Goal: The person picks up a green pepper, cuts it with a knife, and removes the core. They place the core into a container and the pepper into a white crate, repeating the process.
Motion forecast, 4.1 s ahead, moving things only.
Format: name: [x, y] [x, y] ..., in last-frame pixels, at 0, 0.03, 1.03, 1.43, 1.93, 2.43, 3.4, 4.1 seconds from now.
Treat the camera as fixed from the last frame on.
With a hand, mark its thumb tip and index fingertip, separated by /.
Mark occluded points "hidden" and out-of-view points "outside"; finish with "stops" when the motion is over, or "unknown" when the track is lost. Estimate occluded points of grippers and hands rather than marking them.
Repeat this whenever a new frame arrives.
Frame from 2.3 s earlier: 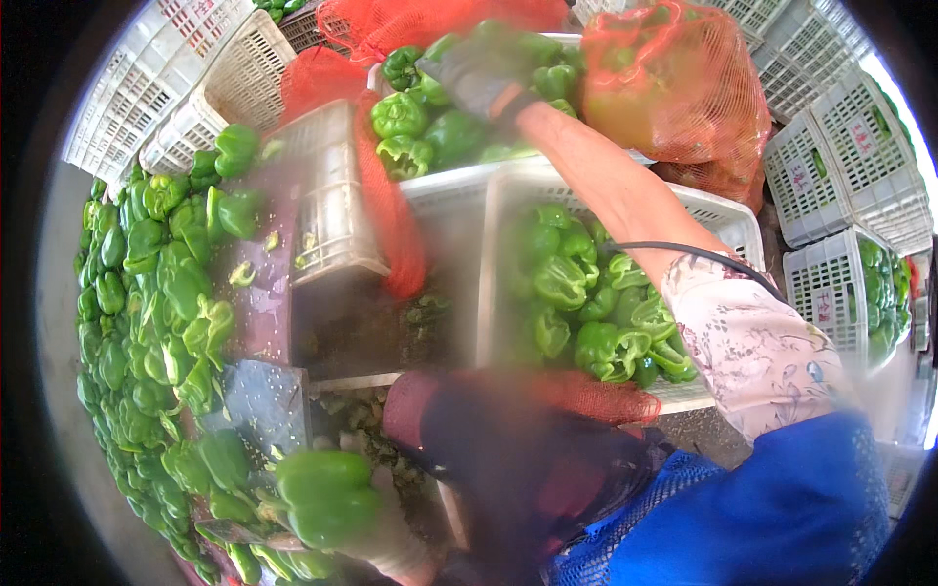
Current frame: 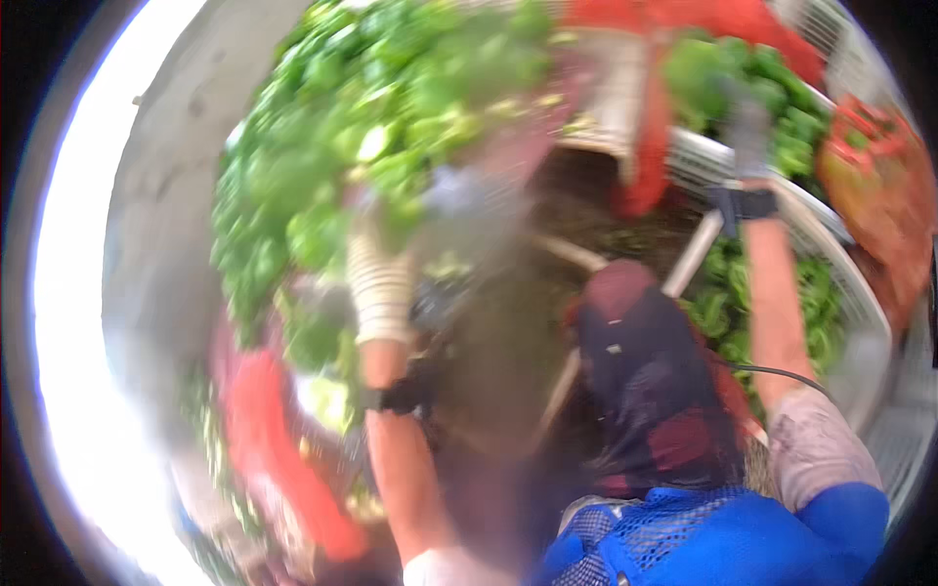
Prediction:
light green pepper with long stem: hidden hidden [430, 153] [573, 131] [520, 204] [406, 297] hidden hidden
lobed green pepper: hidden hidden hidden hidden hidden hidden [360, 199] [436, 184]
left hand: [397, 238]/[369, 206] [400, 237]/[372, 204] [441, 188]/[410, 156] [534, 96]/[573, 97] [506, 195]/[500, 180] [383, 288]/[378, 252] [316, 206]/[306, 193] [394, 207]/[368, 190]
right hand: [748, 105]/[738, 78] [724, 96]/[713, 66] [661, 86]/[685, 56] [731, 81]/[749, 52] [754, 94]/[751, 73] [727, 97]/[734, 75] [630, 67]/[635, 55] [681, 70]/[692, 59]

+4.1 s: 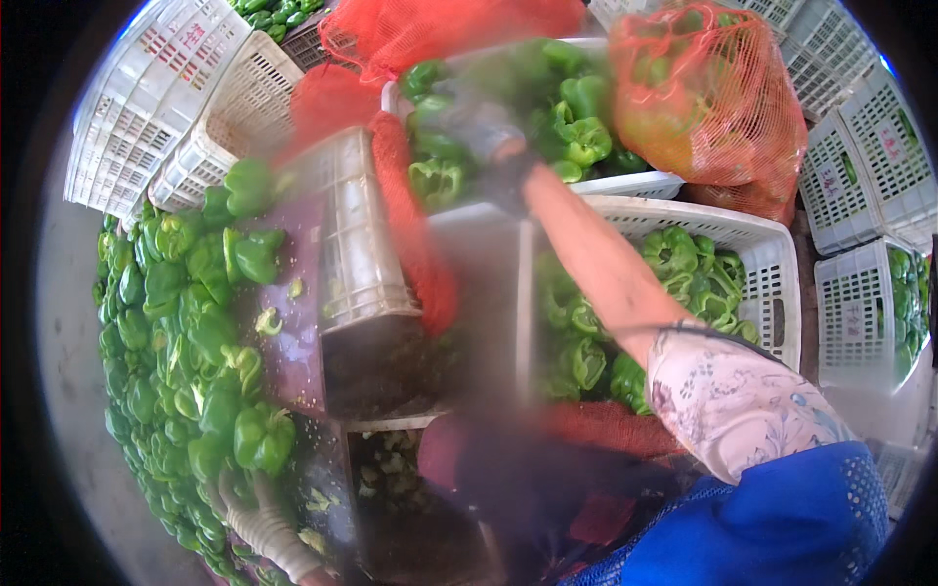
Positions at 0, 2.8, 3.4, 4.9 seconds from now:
lobed green pepper: [264, 437] [262, 520] [262, 520] hidden
round green pepper: hidden [205, 551] [203, 489] outside
left hand: [252, 472]/[225, 466] [209, 533]/[187, 549] [219, 515]/[201, 513] outside
right hand: [414, 131]/[422, 107] [176, 447]/[167, 442] [409, 91]/[415, 85] [298, 551]/[296, 535]

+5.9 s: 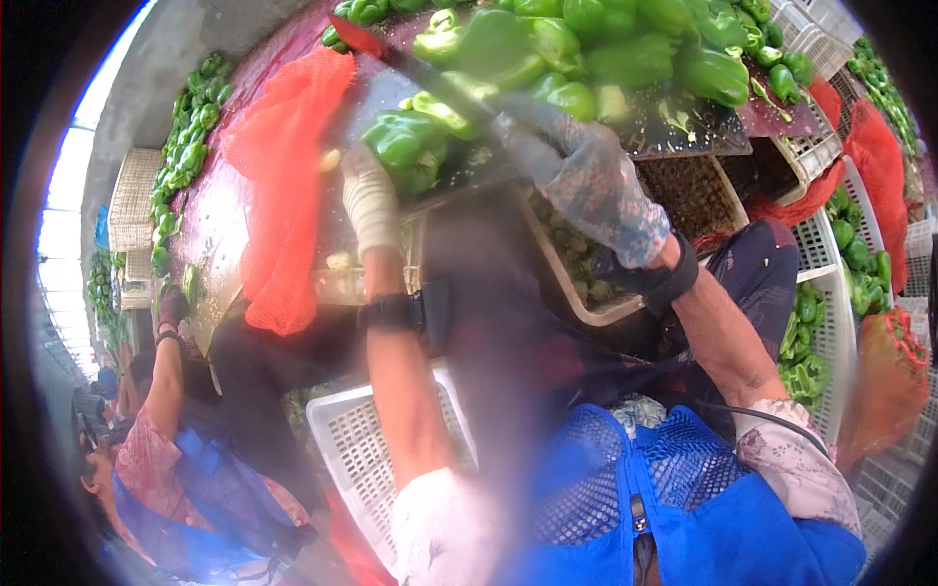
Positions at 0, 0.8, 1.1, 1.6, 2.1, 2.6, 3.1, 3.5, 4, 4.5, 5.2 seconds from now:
kitchen knife: [425, 76] [409, 147] [460, 29] [618, 92] [630, 91] [422, 141] [405, 156] [635, 112] hidden hidden [689, 95]
round green pepper: [406, 146] [408, 142] [414, 134] [370, 115] stops
green pepper: hidden hidden hidden hidden hidden [412, 161] [415, 153] [470, 84] [440, 63] [457, 55] [457, 55]
glossy green pepper: [567, 101] [567, 101] [567, 101] [567, 101] [567, 101] [567, 101] [567, 101] [567, 101] [567, 101] [558, 29] hidden
green pepper: hidden hidden hidden hidden hidden hidden hidden hidden [567, 39] [567, 39] [589, 72]
left hand: [353, 137]/[372, 136] [365, 146]/[352, 144] [446, 147]/[393, 112] [507, 45]/[480, 11] [490, 24]/[452, 2] [386, 150]/[378, 132] [389, 162]/[376, 142] [506, 140]/[489, 86] [447, 106]/[440, 68] [535, 80]/[523, 55] [555, 28]/[530, 22]
right hand: [511, 137]/[498, 97] [457, 184]/[457, 170] [544, 148]/[540, 112] [666, 167]/[665, 139] [672, 205]/[682, 159] [514, 210]/[498, 147] [475, 207]/[454, 172] [643, 196]/[646, 142] [577, 149]/[568, 137] [633, 158]/[634, 111] [699, 206]/[718, 158]

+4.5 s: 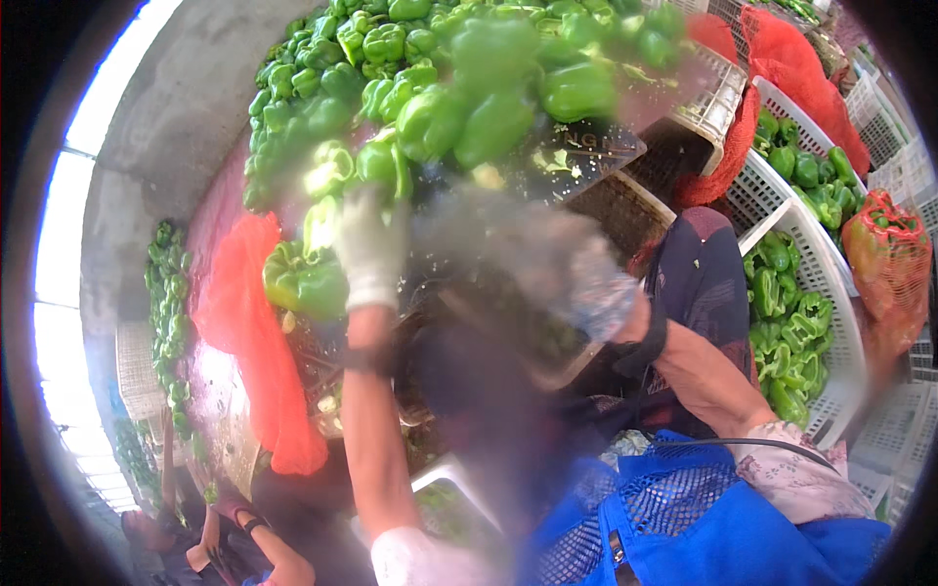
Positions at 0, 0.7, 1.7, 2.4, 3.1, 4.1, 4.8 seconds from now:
kitchen knife: hidden [523, 157] [462, 169] [531, 160] [616, 156] hidden [612, 127]
green pepper: [429, 123] [436, 171] [448, 164] [370, 217] hidden hidden hidden
long green pepper: [494, 126] [494, 126] [494, 126] [494, 126] [489, 125] [498, 174] [522, 153]
left hand: [406, 198]/[386, 180] [398, 142]/[379, 142] [397, 189]/[393, 183] [397, 209]/[340, 215] [507, 145]/[451, 109] [463, 187]/[430, 167] [449, 114]/[416, 105]
right hand: [504, 245]/[485, 200] [585, 257]/[582, 202] [496, 211]/[484, 193] [461, 286]/[437, 247] [639, 234]/[640, 182] [512, 228]/[497, 207] [642, 203]/[638, 156]

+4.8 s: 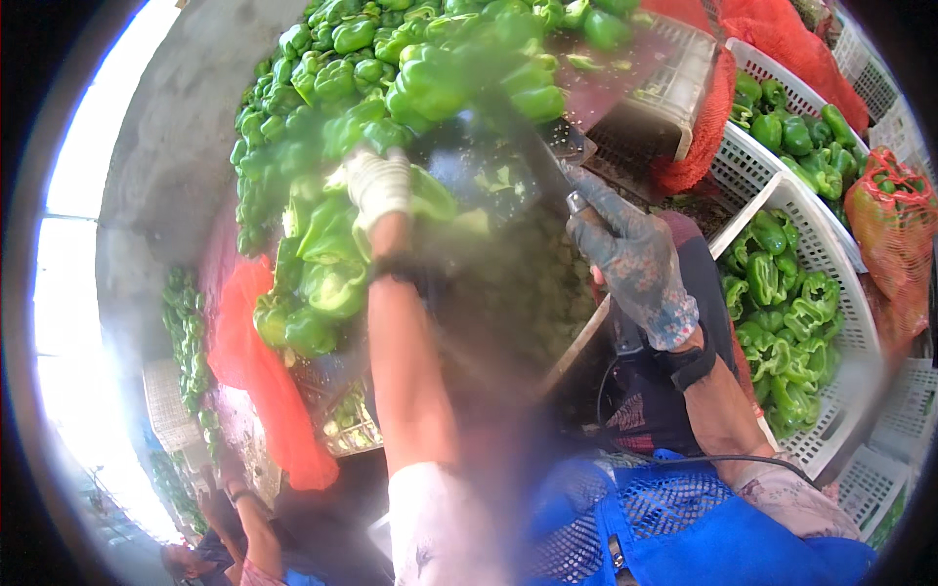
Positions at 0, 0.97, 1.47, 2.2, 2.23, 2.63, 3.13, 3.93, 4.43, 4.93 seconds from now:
kitchen knife: [523, 142] [323, 96] [392, 154] [406, 151] [418, 144] [380, 149] [338, 365] [305, 363] [287, 362] [275, 375]
long green pepper: [428, 195] [395, 220] [395, 240] stops
small green pepper: hidden hidden hidden [321, 124] [332, 113] [240, 228] [228, 318] [298, 398] [328, 354] [318, 346]
left hand: [393, 145]/[363, 141] [423, 208]/[401, 189] [326, 160]/[325, 161] [307, 144]/[301, 118] [313, 138]/[301, 116] [268, 226]/[247, 200] [238, 304]/[220, 305] [307, 391]/[285, 393] [337, 364]/[297, 356] [322, 361]/[303, 354]
right hand: [568, 221]/[560, 167] [380, 151]/[361, 112] [446, 190]/[439, 164] [463, 196]/[441, 161] [471, 188]/[449, 152] [464, 182]/[442, 132] [426, 379]/[392, 350] [359, 332]/[335, 312] [370, 366]/[328, 341] [339, 377]/[310, 351]

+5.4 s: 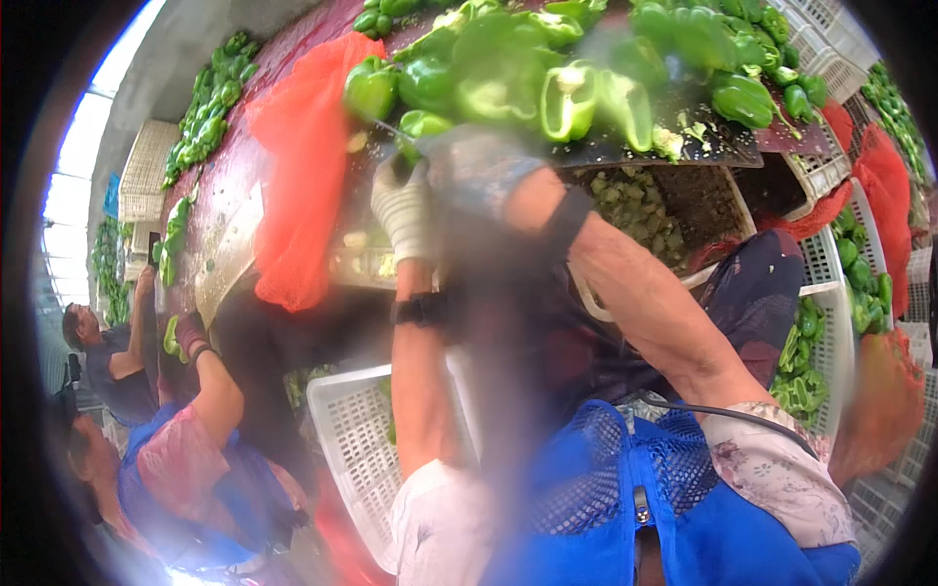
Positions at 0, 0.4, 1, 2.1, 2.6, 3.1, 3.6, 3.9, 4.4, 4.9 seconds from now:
kitchen knife: [393, 132] [574, 92] [799, 116] [467, 169] [418, 135] [372, 106] [396, 149] [405, 155] [276, 208] [620, 132]
small green pepper: [422, 135] [458, 134] hidden hidden hidden hidden hidden hidden hidden hidden
green pepper: hidden hidden [741, 45] [344, 217] [388, 169] [422, 166] [416, 161] [422, 162] [285, 220] [436, 109]
left hand: [429, 150]/[414, 142] [473, 148]/[427, 119] [636, 40]/[629, 20] [298, 199]/[328, 176] [356, 145]/[363, 144] [377, 154]/[398, 174] [381, 151]/[391, 174] [379, 146]/[392, 169] [352, 170]/[364, 156] [434, 112]/[376, 97]
right hand: [438, 166]/[437, 160] [491, 170]/[469, 138] [774, 182]/[790, 157] [546, 221]/[516, 190] [481, 162]/[458, 135] [476, 190]/[451, 130] [446, 170]/[434, 164] [451, 173]/[448, 165] [443, 175]/[422, 161] [699, 172]/[710, 124]

